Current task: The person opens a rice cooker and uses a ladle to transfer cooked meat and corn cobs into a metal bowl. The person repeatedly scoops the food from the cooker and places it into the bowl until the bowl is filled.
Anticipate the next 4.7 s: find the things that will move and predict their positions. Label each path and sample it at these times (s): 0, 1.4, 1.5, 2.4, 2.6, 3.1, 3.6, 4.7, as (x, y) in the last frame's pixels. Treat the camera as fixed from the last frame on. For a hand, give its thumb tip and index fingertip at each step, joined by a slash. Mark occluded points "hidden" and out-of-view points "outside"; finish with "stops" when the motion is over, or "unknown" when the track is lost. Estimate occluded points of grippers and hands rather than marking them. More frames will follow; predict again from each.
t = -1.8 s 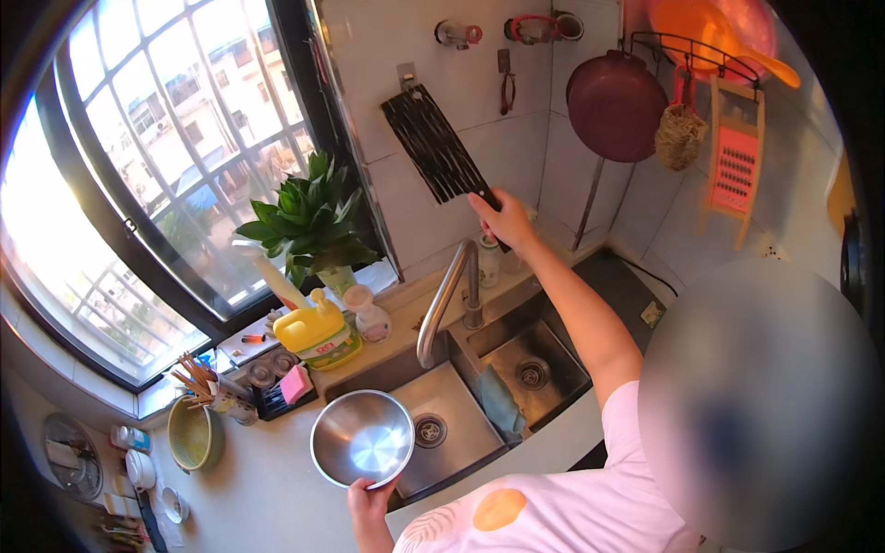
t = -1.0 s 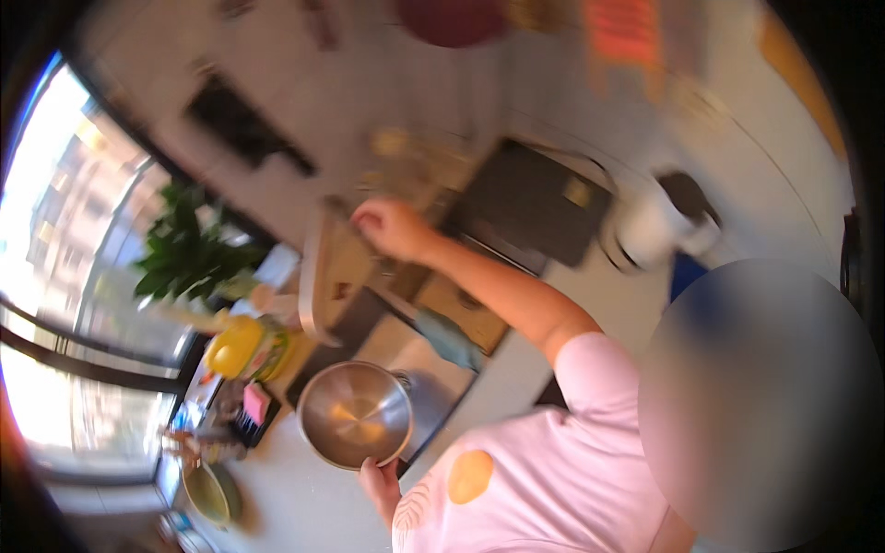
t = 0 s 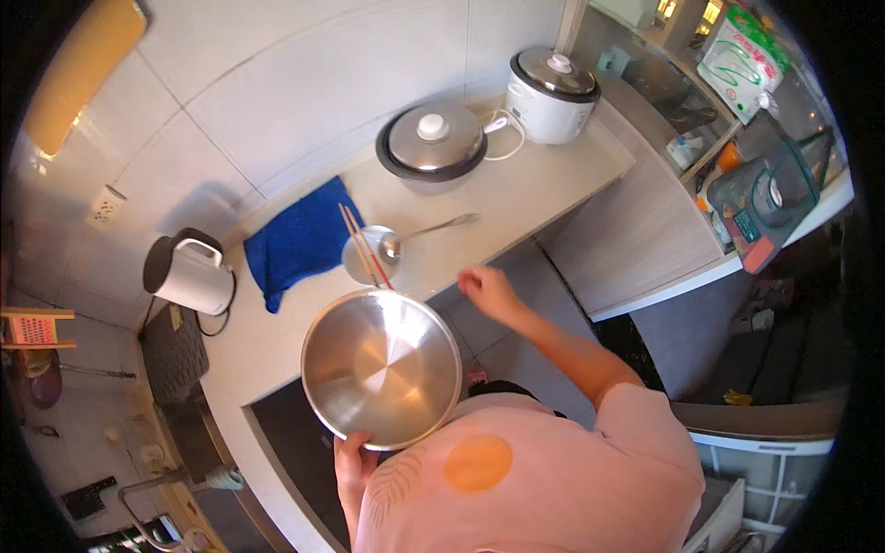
large steel bowl: (380, 368) (551, 175) (552, 172) stops
steel ladle: (422, 231) (608, 113) (604, 129) (568, 178) stops
steel rice cooker lid with white knob: (556, 72) (556, 72) (556, 72) (556, 72) (554, 72) (557, 69) (574, 41) (581, 57)
left hand: (367, 433)/(361, 406) (535, 221)/(528, 217) (539, 216)/(532, 211) (450, 196)/(443, 203) (439, 188)/(437, 191) (452, 206)/(448, 210) (504, 103)/(507, 108) (482, 257)/(478, 253)
right hand: (465, 282)/(462, 281) (639, 149)/(636, 153) (628, 158)/(629, 164) (583, 113)/(581, 111) (565, 63)/(563, 56) (562, 54)/(559, 48) (590, 38)/(583, 40) (592, 67)/(579, 65)

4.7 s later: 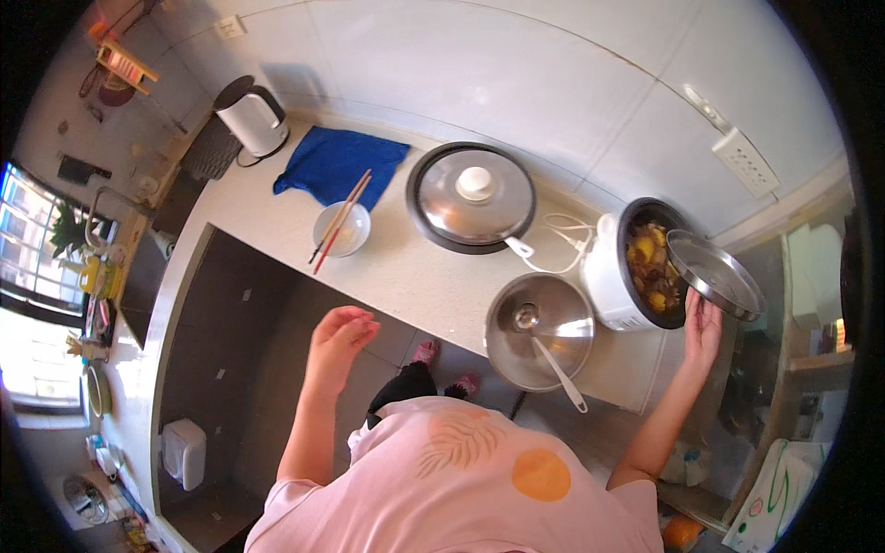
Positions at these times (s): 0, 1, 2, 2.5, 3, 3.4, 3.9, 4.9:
steel rice cooker lid with white knob: (715, 274) (324, 152) (336, 172) stops
blue cloth: (342, 166) (321, 171) (341, 174) (342, 174) (335, 163) stops
dark pot with steel lid: (470, 198) (470, 198) (470, 198) (470, 198) (470, 198) (470, 198) (461, 196) (453, 192)
left hand: (360, 319)/(362, 314) (296, 190)/(297, 194) (310, 154)/(319, 145) (312, 145)/(317, 134) (218, 194)/(221, 189) (359, 243)/(372, 238) (399, 220)/(403, 217) (593, 217)/(601, 228)
right hand: (712, 295)/(705, 279) (335, 138)/(344, 145) (330, 171)/(336, 160) (331, 172)/(337, 162) (411, 166)/(418, 172) (502, 393)/(499, 402) (549, 400)/(556, 391) (690, 295)/(689, 289)

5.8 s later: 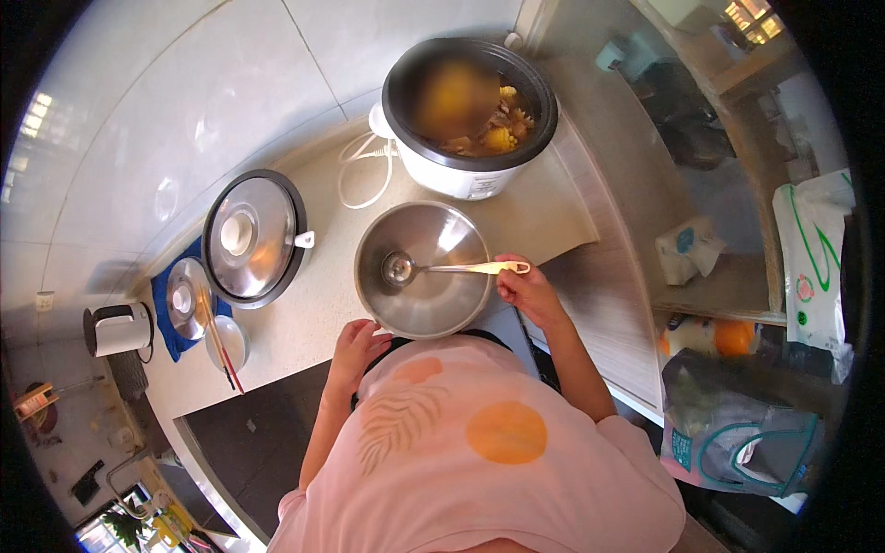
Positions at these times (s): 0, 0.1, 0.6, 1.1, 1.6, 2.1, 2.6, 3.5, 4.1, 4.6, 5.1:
steel ladle: (449, 268) (445, 269) (474, 219) (545, 97) (526, 109) (509, 83) (486, 96) (497, 111) (526, 108) (543, 110) (518, 116)
left hand: (370, 323)/(372, 321) (379, 321)/(385, 324) (374, 303)/(377, 303) (355, 322)/(355, 318) (359, 329)/(362, 327) (367, 329)/(370, 327) (366, 328)/(369, 326) (368, 331)/(371, 328) (374, 310)/(378, 312) (371, 305)/(378, 311) (358, 316)/(363, 322)
right hand: (502, 273)/(496, 257) (497, 268)/(490, 258) (596, 220)/(583, 217) (593, 99)/(572, 110) (555, 125)/(550, 128) (534, 116)/(532, 108) (510, 147)/(507, 135) (514, 140)/(512, 137) (563, 92)/(549, 103) (589, 89)/(572, 99) (622, 89)/(595, 100)

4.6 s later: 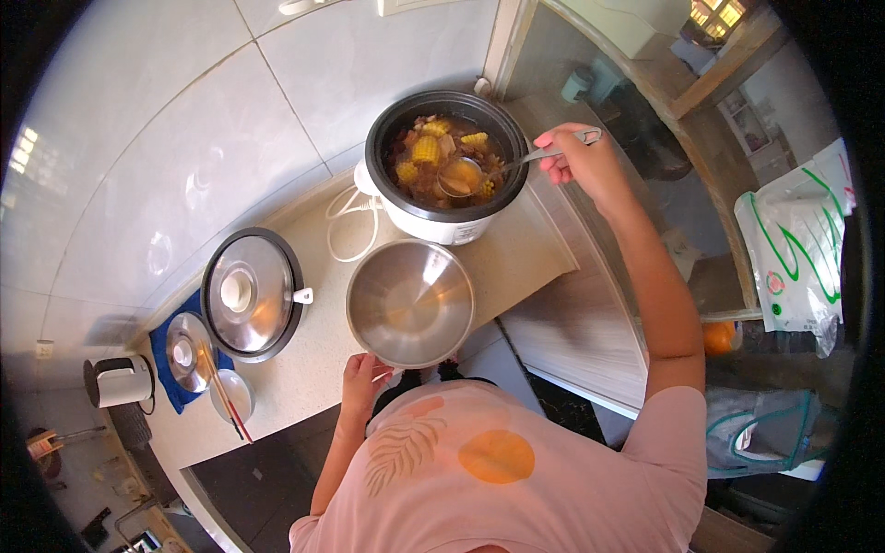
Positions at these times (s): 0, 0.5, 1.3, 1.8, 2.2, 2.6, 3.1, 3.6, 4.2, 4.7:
steel ladle: (512, 165) (502, 180) (433, 310) (444, 305) (452, 276) (461, 150) (428, 181) (471, 158) (499, 155) (510, 126)
left hand: (369, 352)/(376, 358) (357, 364)/(362, 369) (351, 377)/(352, 380) (349, 372)/(351, 372) (347, 362)/(352, 359) (354, 364)/(358, 361) (352, 363)/(356, 360) (351, 364)/(355, 361) (359, 360)/(363, 358) (358, 362)/(362, 360)
right hand: (553, 134)/(538, 144) (581, 139)/(557, 152) (463, 332)/(447, 323) (476, 317)/(468, 312) (537, 254)/(512, 256) (494, 187)/(485, 166) (446, 226)/(444, 218) (505, 135)/(488, 141) (543, 126)/(525, 133) (579, 91)/(553, 101)

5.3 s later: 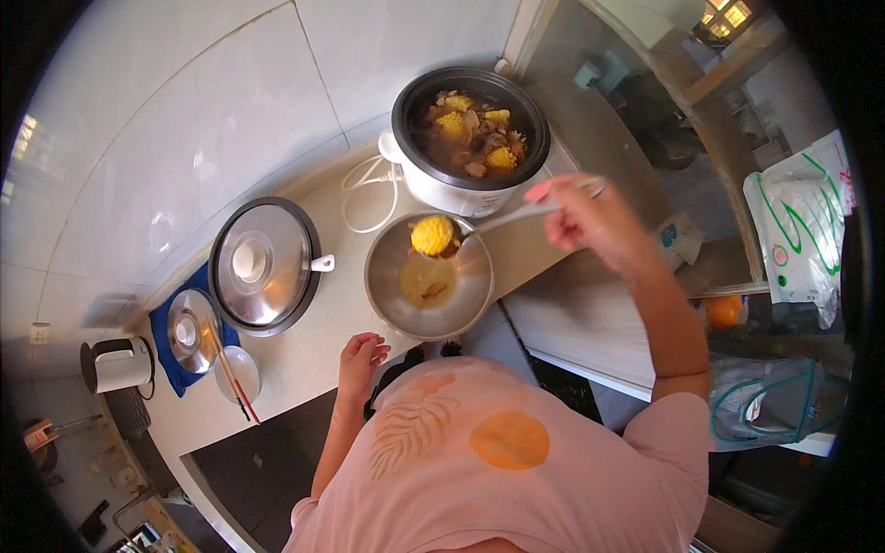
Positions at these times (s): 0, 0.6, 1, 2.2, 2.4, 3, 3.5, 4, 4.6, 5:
steel ladle: (495, 221) (448, 258) (478, 248) (490, 125) (511, 100) (503, 123) (507, 110) (520, 105) (527, 116) (563, 121)
right hand: (554, 187)/(532, 202) (489, 313)/(471, 301) (541, 233)/(518, 236) (531, 172)/(514, 152) (538, 147)/(525, 132) (516, 154)/(506, 143) (527, 91)/(512, 97) (558, 82)/(541, 89) (585, 90)/(564, 96) (642, 93)/(615, 103)

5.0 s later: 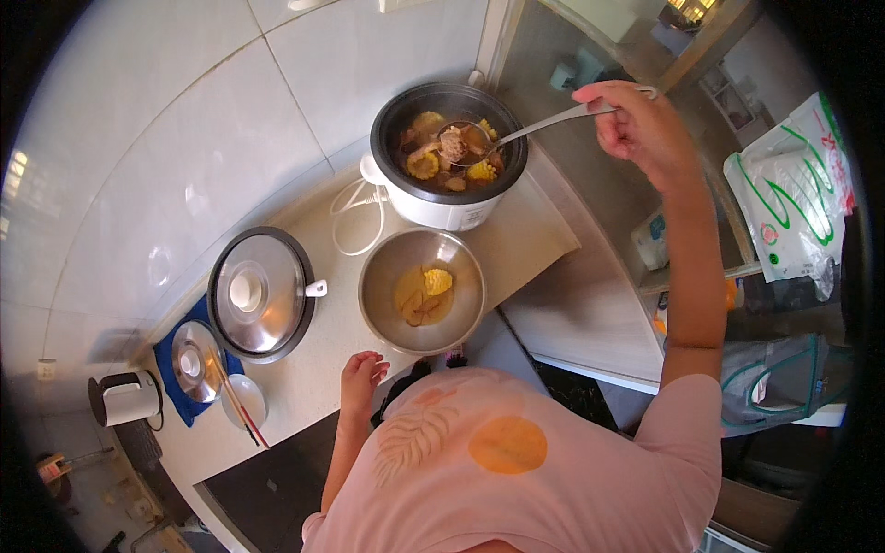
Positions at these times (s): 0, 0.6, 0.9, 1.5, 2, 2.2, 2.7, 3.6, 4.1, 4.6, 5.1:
steel ladle: (531, 129) (463, 284) (425, 299) (487, 203) (499, 140) (493, 153) (522, 144) (515, 146) (527, 129) (464, 263) (425, 270)
right hand: (606, 90)/(581, 103) (500, 274)/(485, 276) (462, 343)/(445, 335) (564, 200)/(539, 195) (522, 173)/(515, 162) (513, 169)/(509, 163) (543, 120)/(533, 130) (565, 116)/(546, 124) (591, 97)/(568, 108) (506, 248)/(488, 254) (473, 317)/(454, 300)

